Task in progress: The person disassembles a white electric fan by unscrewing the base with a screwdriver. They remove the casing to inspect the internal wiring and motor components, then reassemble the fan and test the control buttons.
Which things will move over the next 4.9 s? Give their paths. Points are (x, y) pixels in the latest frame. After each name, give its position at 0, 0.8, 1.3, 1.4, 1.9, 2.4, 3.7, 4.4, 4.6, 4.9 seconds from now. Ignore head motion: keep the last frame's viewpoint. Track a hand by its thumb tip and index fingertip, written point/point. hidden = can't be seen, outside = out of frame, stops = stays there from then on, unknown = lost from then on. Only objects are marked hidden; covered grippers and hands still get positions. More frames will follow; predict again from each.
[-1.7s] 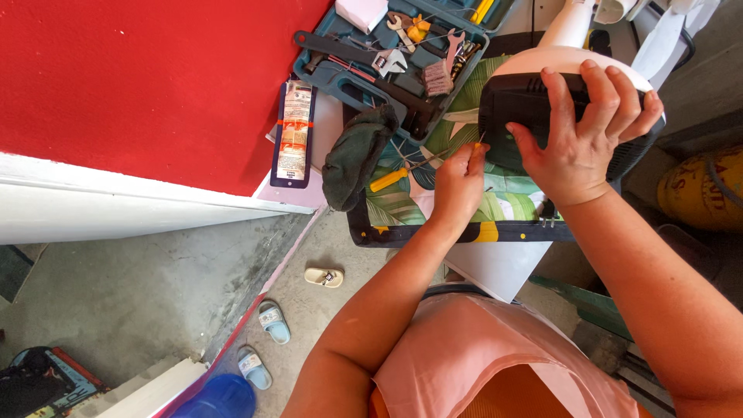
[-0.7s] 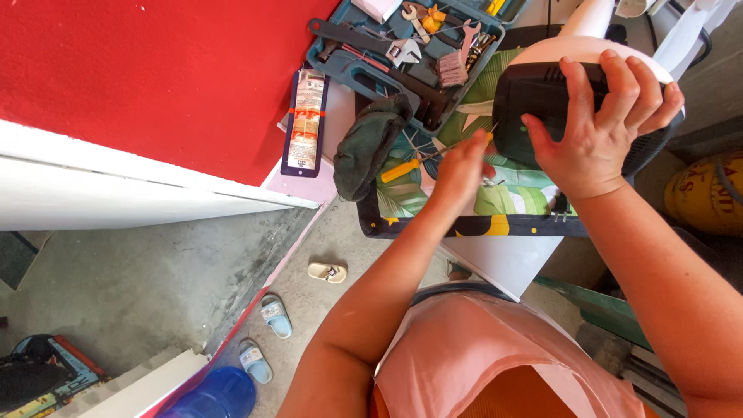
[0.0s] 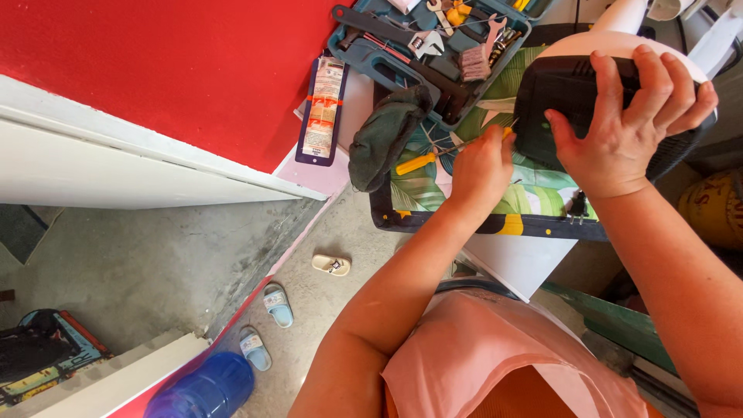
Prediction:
white electric fan: (608, 38) (608, 39) (611, 47) (614, 46) (620, 41) (617, 41) (628, 30) (617, 32) stops
yellow-handled screwdriver: (507, 132) (505, 132) (507, 136) (511, 134) (511, 135) (516, 131) (466, 164) (489, 178) stops
left hand: (512, 137)/(501, 144) (505, 140)/(497, 148) (511, 137)/(507, 149) (511, 146)/(505, 148) (507, 135)/(519, 147) (504, 153)/(505, 149) (464, 171)/(477, 177) (485, 183)/(496, 193) stops
right hand: (574, 128)/(598, 82) (573, 131)/(601, 88) (576, 135)/(602, 89) (576, 133)/(603, 89) (583, 133)/(610, 92) (580, 136)/(608, 94) (549, 105)/(563, 87) (592, 142)/(574, 146) (611, 137)/(592, 151) (613, 141)/(576, 147)

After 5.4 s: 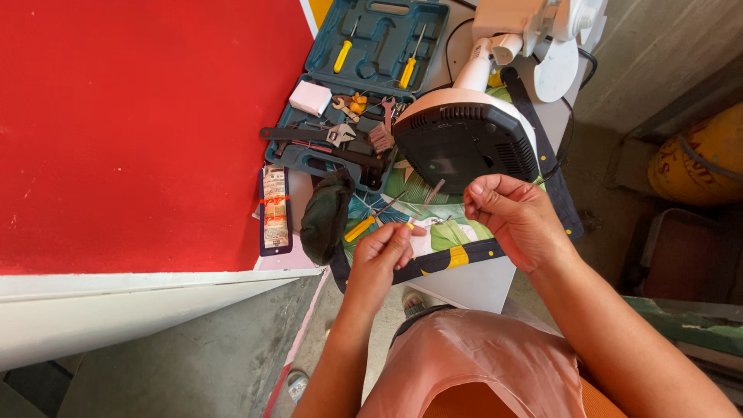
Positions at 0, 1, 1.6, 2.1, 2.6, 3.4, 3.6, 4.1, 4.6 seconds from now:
white electric fan: (468, 87) (468, 87) (463, 77) (457, 68) (454, 68) (456, 67) (453, 72) stops
yellow-handled screwdriver: (411, 224) (394, 204) (405, 183) (410, 177) (414, 177) (409, 190) hidden hidden hidden
black fan base cover: (464, 145) (464, 145) (448, 153) stops
left hand: (405, 228)/(422, 235) (393, 209)/(398, 212) (413, 178)/(411, 192) (417, 181)/(414, 190) (413, 174)/(426, 176) (416, 192)/(416, 197) (418, 175)/(420, 180) (424, 173)/(423, 183) (422, 184)/(422, 184)
right hand: (480, 187)/(474, 192) (459, 177)/(471, 163) (436, 125)/(460, 99) (418, 135)/(448, 102) (425, 128)/(452, 91) (433, 126)/(456, 91) stops

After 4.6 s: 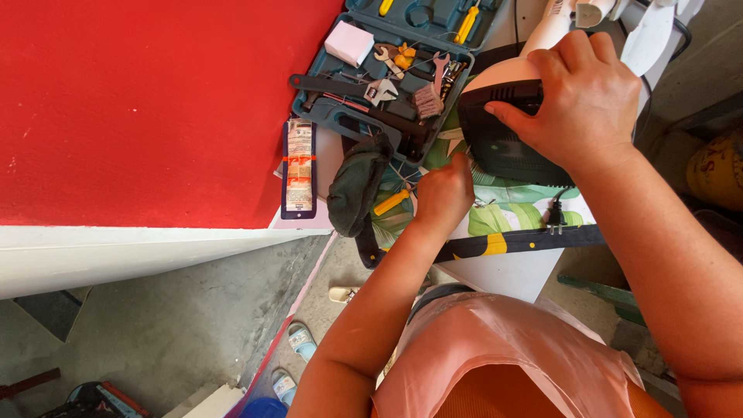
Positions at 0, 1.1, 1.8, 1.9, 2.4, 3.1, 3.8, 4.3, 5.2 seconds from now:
white electric fan: (539, 44) (555, 39) (556, 41) (560, 37) (562, 39) (574, 40) (563, 56) (543, 60) (563, 63)
yellow-handled screwdriver: hidden (462, 172) (468, 160) (469, 161) (457, 156) (467, 165) (432, 194) stops
black fan base cover: (507, 139) (515, 137) (516, 138) (518, 135) (509, 142) (512, 145) (529, 131) (513, 135) (528, 187)
left hand: (464, 168)/(464, 168) (451, 151)/(474, 159) (469, 166)/(461, 169) (469, 163)/(462, 167) (454, 169)/(453, 165) (461, 172)/(454, 169) (426, 199)/(417, 185) (452, 116)/(438, 94) (538, 160)/(457, 114)
right hand: (503, 108)/(536, 64) (506, 107)/(545, 63) (511, 106)/(550, 64) (512, 105)/(552, 64) (496, 112)/(540, 72) (500, 113)/(546, 74) (582, 63)/(570, 67) (545, 72)/(528, 82) (580, 22)/(557, 15)

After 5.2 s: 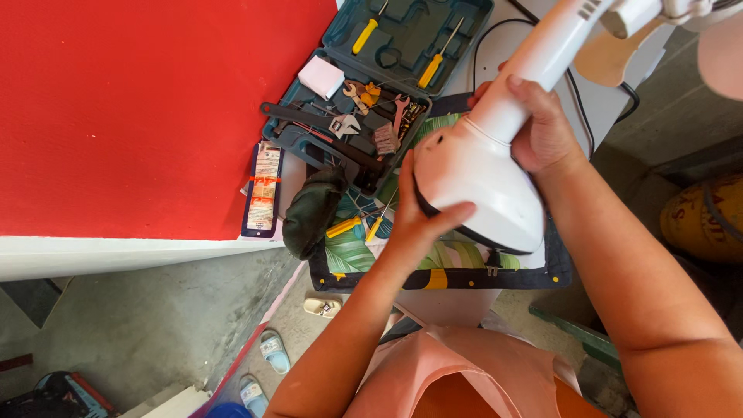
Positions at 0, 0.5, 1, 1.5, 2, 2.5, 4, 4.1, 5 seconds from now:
white electric fan: (493, 122) (522, 131) (532, 134) (535, 126) (524, 135) (530, 124) (537, 174) (535, 166) (522, 141)
black fan base cover: (464, 231) (447, 201) (460, 199) (481, 194) (481, 207) (498, 202) (407, 241) (424, 240) (458, 200)
left hand: (469, 209)/(409, 152) (480, 209)/(410, 146) (482, 202)/(414, 147) (463, 214)/(422, 164) (455, 208)/(434, 155) (477, 204)/(478, 173) (393, 156)/(431, 140) (378, 154)/(414, 132) (482, 205)/(423, 138)
right hand: (515, 83)/(502, 71) (574, 90)/(542, 81) (583, 92)/(547, 87) (533, 104)/(542, 89) (523, 106)/(537, 87) (525, 99)/(528, 89) (557, 177)/(557, 88) (551, 134)/(571, 104) (543, 102)/(534, 105)

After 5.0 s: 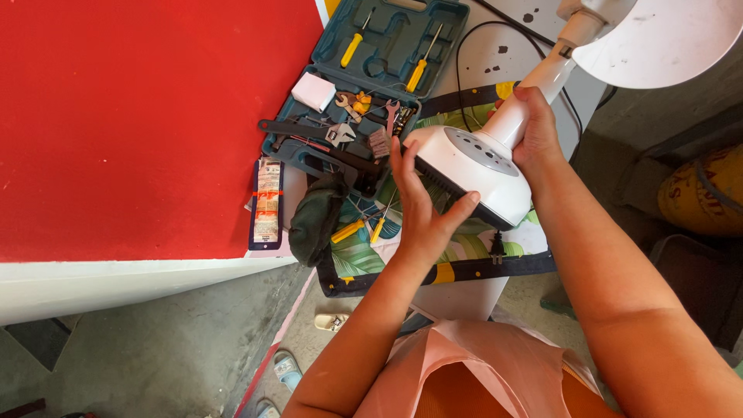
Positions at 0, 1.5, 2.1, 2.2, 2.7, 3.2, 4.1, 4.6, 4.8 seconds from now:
white electric fan: (504, 130) (522, 106) (526, 100) (534, 97) (502, 119) (501, 127) (497, 137) stops
black fan base cover: (453, 195) (510, 176) (506, 168) (515, 165) (484, 181) (486, 215) (446, 203) stops
left hand: (474, 196)/(409, 141) (498, 179)/(514, 144) (500, 165)/(511, 136) (501, 169)/(513, 139) (503, 181)/(504, 149) (503, 217)/(501, 198) (431, 173)/(398, 146) (426, 184)/(395, 162) (426, 183)/(395, 163)
right hand: (519, 91)/(511, 95) (521, 153)/(504, 120) (545, 128)/(537, 114) (555, 115)/(541, 114) (488, 95)/(505, 93) (495, 95)/(516, 89) (509, 103)/(537, 90) (501, 104)/(524, 91) (502, 100)/(523, 92)

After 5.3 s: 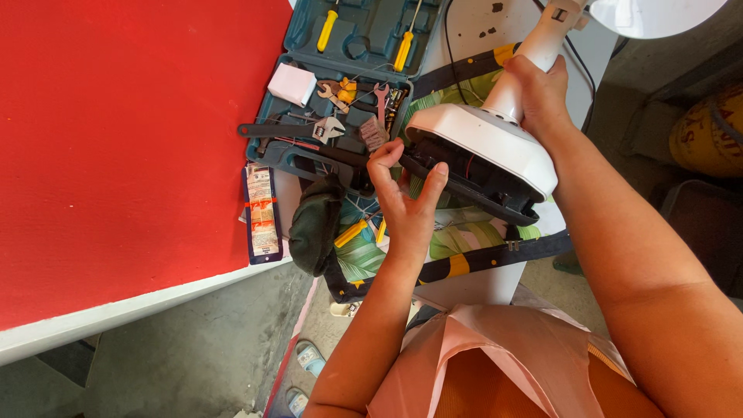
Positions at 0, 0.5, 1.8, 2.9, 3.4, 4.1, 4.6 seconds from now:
black fan base cover: (470, 188) (471, 187) (514, 175) (489, 177) (486, 178) (484, 183) (482, 185)
left hand: (443, 169)/(402, 150) (443, 170)/(403, 151) (494, 175)/(502, 170) (479, 194)/(494, 197) (479, 200)/(494, 203) (482, 203)/(492, 213) (482, 206)/(489, 217)

